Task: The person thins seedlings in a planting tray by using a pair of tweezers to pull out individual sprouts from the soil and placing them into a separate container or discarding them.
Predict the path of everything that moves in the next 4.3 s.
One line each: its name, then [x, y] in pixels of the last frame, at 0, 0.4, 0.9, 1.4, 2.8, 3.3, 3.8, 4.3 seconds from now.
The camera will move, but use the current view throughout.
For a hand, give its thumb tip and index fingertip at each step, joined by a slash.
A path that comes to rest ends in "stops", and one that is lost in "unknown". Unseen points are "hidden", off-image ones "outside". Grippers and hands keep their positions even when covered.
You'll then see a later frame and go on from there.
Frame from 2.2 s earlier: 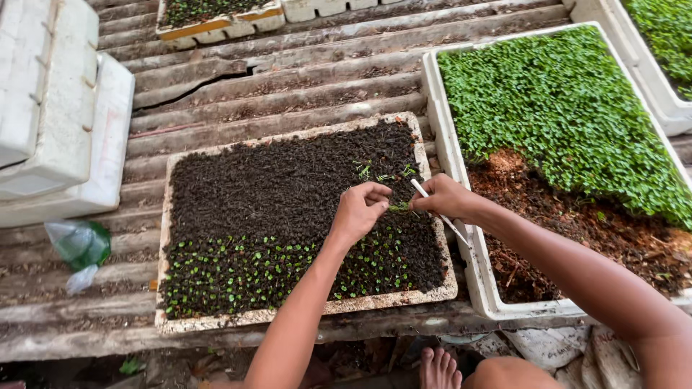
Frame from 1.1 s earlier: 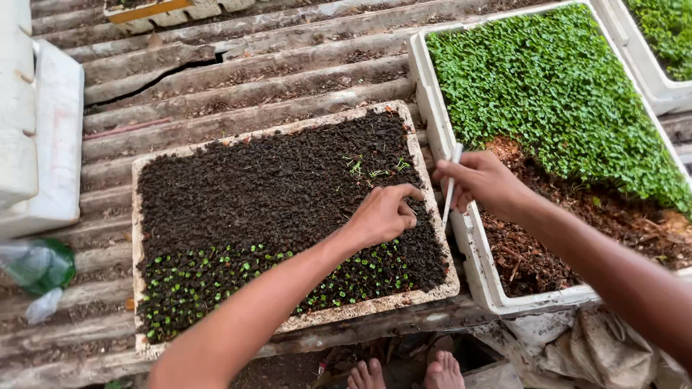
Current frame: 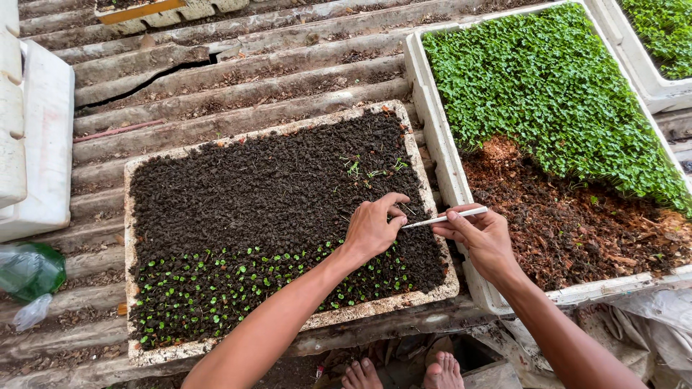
thin white tweezers tool: [444, 218] [444, 218] [446, 221] [453, 216] [460, 224] [456, 230] [454, 229] [468, 224]
left hand: [404, 223]/[409, 203] [374, 203]/[378, 197] [362, 213]/[365, 207] [372, 206]/[371, 203] [409, 225]/[410, 228] [409, 224]/[409, 229] [404, 211]/[404, 214] [409, 221]/[412, 225]
right hand: [450, 214]/[447, 214] [447, 215]/[444, 216] [447, 220]/[446, 220] [458, 213]/[456, 214] [466, 219]/[462, 222] [461, 228]/[457, 230] [457, 226]/[454, 228] [475, 220]/[469, 223]

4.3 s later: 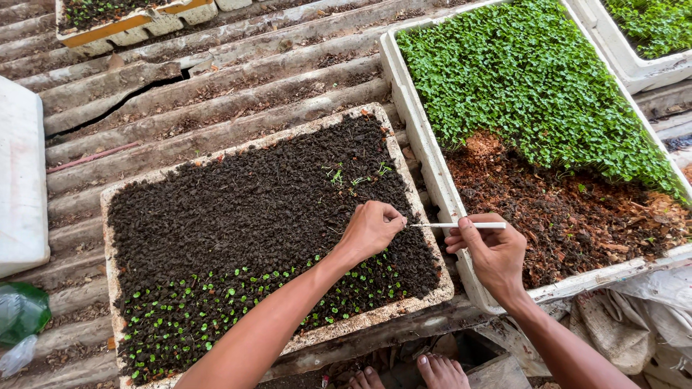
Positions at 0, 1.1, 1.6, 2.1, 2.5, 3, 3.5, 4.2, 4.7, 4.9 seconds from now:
right hand: [464, 220]/[458, 224] [456, 222]/[453, 226] stops

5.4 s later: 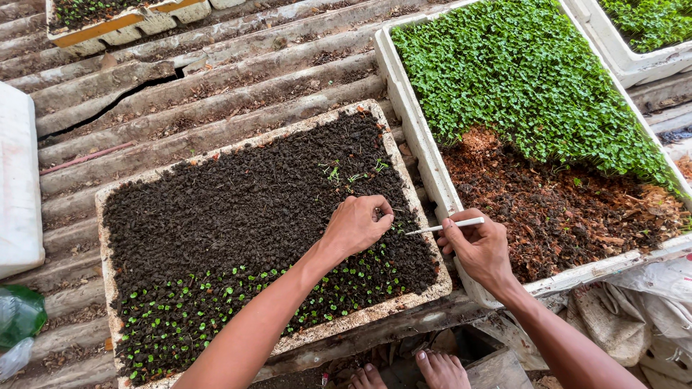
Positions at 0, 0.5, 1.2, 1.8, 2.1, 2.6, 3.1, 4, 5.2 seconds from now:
thin white tweezers tool: [444, 227] [442, 232] [439, 227] [431, 223] [429, 223] [424, 225] [431, 220] [436, 219] [448, 218]
left hand: [387, 221]/[388, 224] [387, 223]/[386, 225] [386, 224]/[385, 225] [384, 237]/[385, 239] [383, 238]/[385, 240] [382, 239]/[386, 241] [391, 251]/[392, 249] [387, 233]/[382, 237] [373, 208]/[375, 208]
right hand: [445, 223]/[444, 228] [445, 225]/[443, 232] [443, 221]/[441, 227] [436, 215]/[433, 221] [432, 215]/[430, 220] [422, 223]/[425, 228] [430, 214]/[433, 222] [437, 210]/[436, 218] [448, 211]/[446, 217]

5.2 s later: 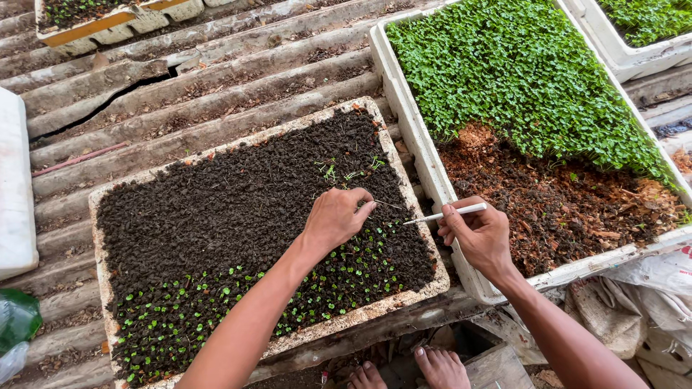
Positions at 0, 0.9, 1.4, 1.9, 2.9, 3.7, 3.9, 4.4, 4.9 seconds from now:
thin white tweezers tool: [444, 215] [449, 222] [444, 220] [441, 220] [440, 231] [443, 233] [445, 231] [439, 233] [437, 233]
left hand: [370, 206]/[371, 206] [399, 238]/[397, 243] [398, 235]/[395, 241] [396, 247]/[394, 251] stops
right hand: [445, 208]/[443, 214] [453, 213]/[450, 220] [447, 213]/[443, 218] [441, 215]/[440, 220] [441, 226]/[439, 232] [442, 228]/[441, 233] [445, 225]/[443, 231] [439, 228]/[437, 234] [436, 228]/[436, 233]

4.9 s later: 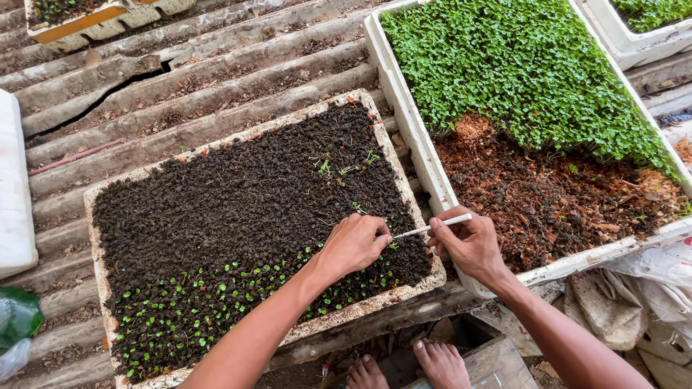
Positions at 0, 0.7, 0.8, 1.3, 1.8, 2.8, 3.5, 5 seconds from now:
thin white tweezers tool: [432, 227] [435, 226] [441, 223] [456, 214] [462, 211] [446, 209] [420, 206] [428, 226]
left hand: [387, 245]/[387, 248] [387, 236]/[387, 241] [393, 234]/[393, 239] [408, 220]/[405, 224] [408, 219]/[406, 224] [404, 220]/[404, 225] [379, 251]/[383, 250] [383, 248]/[385, 248]
right hand: [432, 222]/[431, 227] [436, 222]/[435, 227] [445, 217]/[443, 223] [460, 208]/[457, 213] [462, 205]/[459, 212] [447, 204]/[446, 210] [408, 210]/[414, 216] [428, 217]/[429, 226]

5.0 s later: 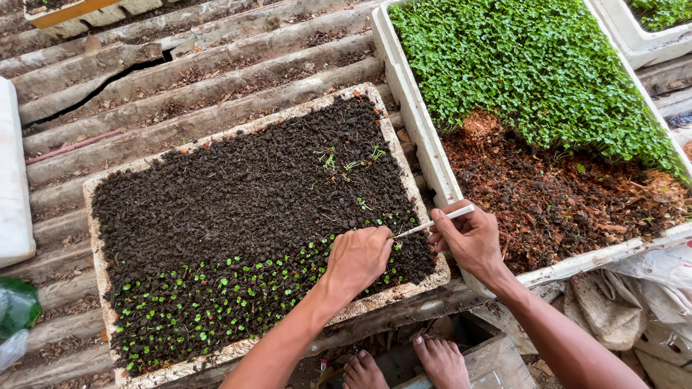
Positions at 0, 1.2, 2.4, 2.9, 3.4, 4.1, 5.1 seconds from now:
left hand: [386, 244]/[388, 244] [380, 231]/[380, 235] [381, 238]/[380, 242] [377, 232]/[376, 233] [384, 232]/[384, 236] [387, 227]/[389, 229] [387, 244]/[394, 243]

